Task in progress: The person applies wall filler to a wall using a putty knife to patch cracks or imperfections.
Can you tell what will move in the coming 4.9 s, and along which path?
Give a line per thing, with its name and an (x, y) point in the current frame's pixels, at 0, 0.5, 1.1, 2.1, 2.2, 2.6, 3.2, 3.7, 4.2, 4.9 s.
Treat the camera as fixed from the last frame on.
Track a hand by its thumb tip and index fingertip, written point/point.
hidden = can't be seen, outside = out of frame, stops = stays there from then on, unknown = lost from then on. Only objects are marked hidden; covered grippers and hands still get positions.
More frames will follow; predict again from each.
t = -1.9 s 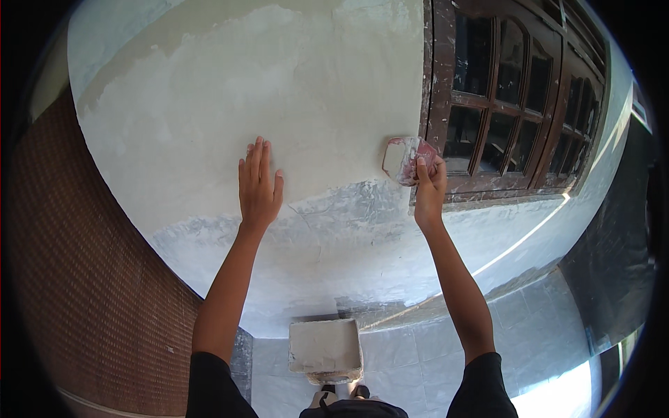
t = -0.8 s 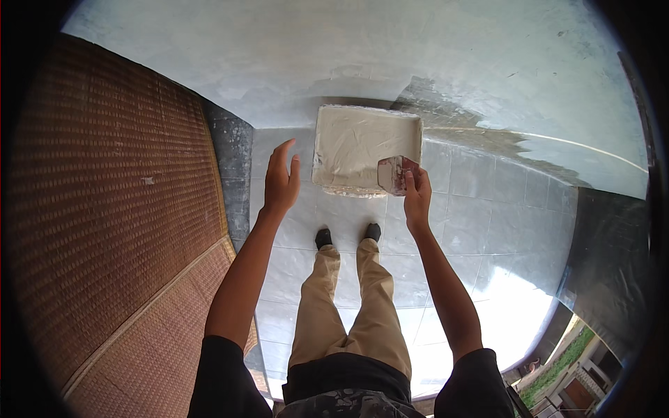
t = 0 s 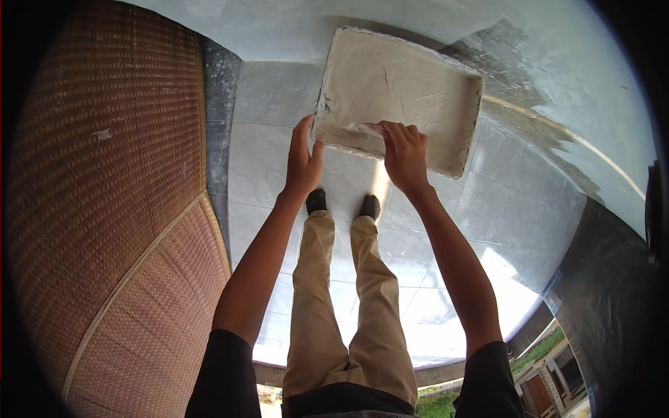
red plastic putty scraper: (374, 130) (359, 137) (362, 138) (383, 133) (390, 138) (411, 128) hidden hidden hidden hidden
left hand: (320, 139)/(313, 115) (324, 132)/(313, 109) (326, 134)/(314, 108) (322, 136)/(310, 110) (320, 138)/(308, 112) (316, 133)/(305, 102) unknown
right hand: (386, 135)/(381, 125) (371, 142)/(364, 135) (374, 136)/(364, 129) (384, 121)/(381, 115) (391, 125)/(389, 120) (428, 124)/(417, 114) unknown

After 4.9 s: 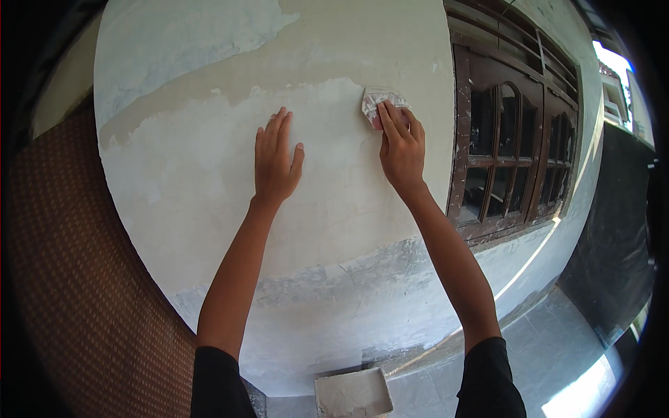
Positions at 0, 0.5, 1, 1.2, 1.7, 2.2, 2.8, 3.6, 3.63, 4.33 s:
red plastic putty scraper: (383, 108) (382, 120) (391, 162) (388, 152) (412, 114) (430, 92) (425, 102) (410, 118) (411, 118) (407, 105)
right hand: (388, 129)/(383, 105) (390, 137)/(382, 119) (401, 183)/(391, 163) (400, 169)/(394, 151) (413, 113)/(431, 105) (428, 89)/(445, 86) (431, 99)/(445, 98) (420, 116)/(434, 107) (414, 118)/(428, 107) (411, 105)/(427, 95)

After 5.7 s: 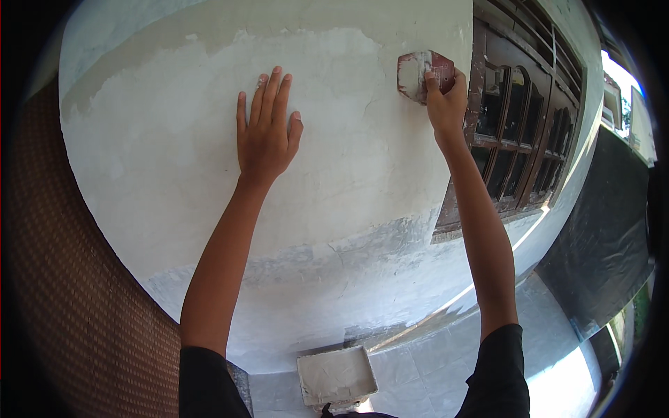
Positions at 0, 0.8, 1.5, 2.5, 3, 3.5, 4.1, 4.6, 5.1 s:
red plastic putty scraper: (424, 76) (436, 88) (421, 87) (437, 84) (419, 72) (447, 81) (416, 91) (440, 92) (457, 79)
right hand: (426, 73)/(443, 69) (436, 87)/(451, 82) (420, 85)/(435, 76) (441, 82)/(454, 79) (423, 71)/(441, 63) (446, 76)/(461, 77) (420, 91)/(436, 80) (446, 92)/(458, 93) (456, 76)/(469, 77)

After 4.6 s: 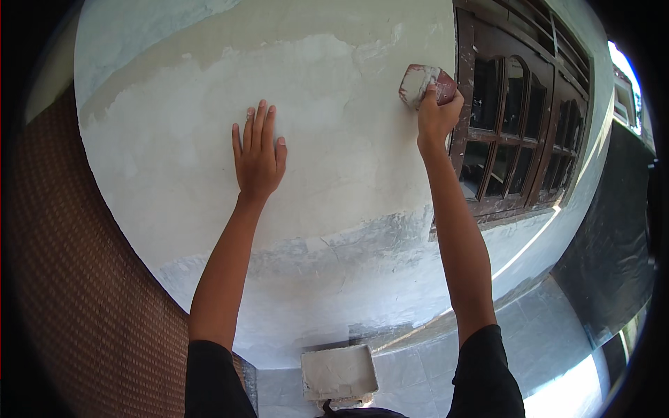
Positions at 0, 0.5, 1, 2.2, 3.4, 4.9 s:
red plastic putty scraper: (428, 87) (443, 72) (431, 71) (363, 361) (330, 394) (329, 390)
left hand: (275, 140)/(272, 108) (280, 147)/(273, 116) (289, 166)/(277, 135) (299, 362)/(298, 354) (310, 393)/(302, 385) (313, 395)/(304, 386)
right hand: (432, 86)/(446, 87) (442, 69)/(457, 70) (434, 72)/(451, 72) (368, 356)/(368, 353) (336, 392)/(331, 391) (327, 384)/(327, 384)

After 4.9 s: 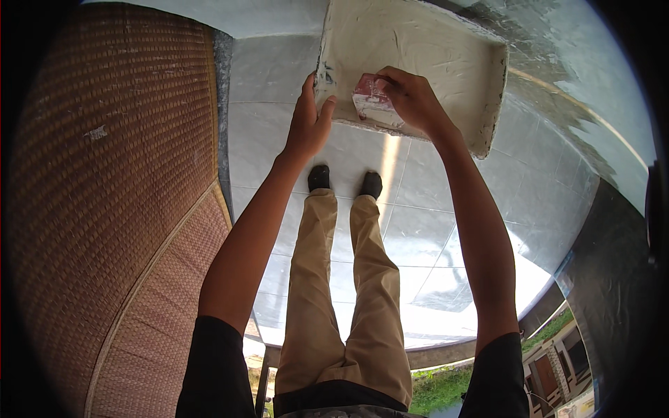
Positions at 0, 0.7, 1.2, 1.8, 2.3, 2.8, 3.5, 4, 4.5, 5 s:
red plastic putty scraper: (376, 97) (403, 110) (523, 54) hidden hidden hidden hidden hidden hidden hidden
left hand: (334, 98)/(316, 72) (324, 104)/(304, 75) (320, 19)/outside unknown
right hand: (379, 83)/(376, 81) (407, 90)/(397, 95) (559, 77)/(536, 40) unknown

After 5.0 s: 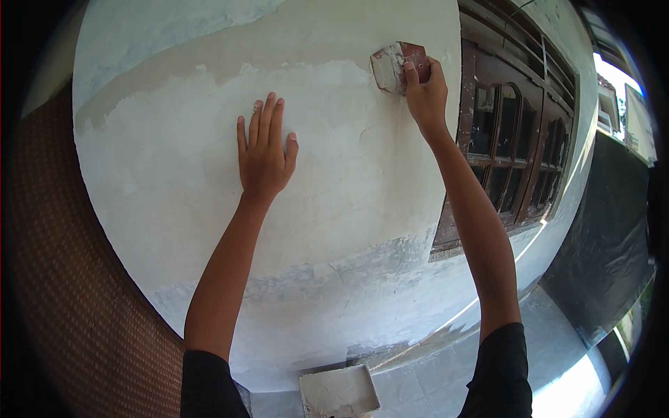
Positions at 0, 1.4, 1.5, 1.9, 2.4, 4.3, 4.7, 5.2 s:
red plastic putty scraper: (399, 68) (439, 93) (457, 95) (399, 65) (404, 77) (394, 73) (462, 86) (460, 74)
right hand: (407, 65)/(421, 61) (445, 90)/(454, 87) (458, 92)/(466, 92) (405, 60)/(416, 53) (407, 76)/(416, 67) (416, 72)/(425, 66) (469, 87)/(475, 89) (469, 74)/(476, 80)

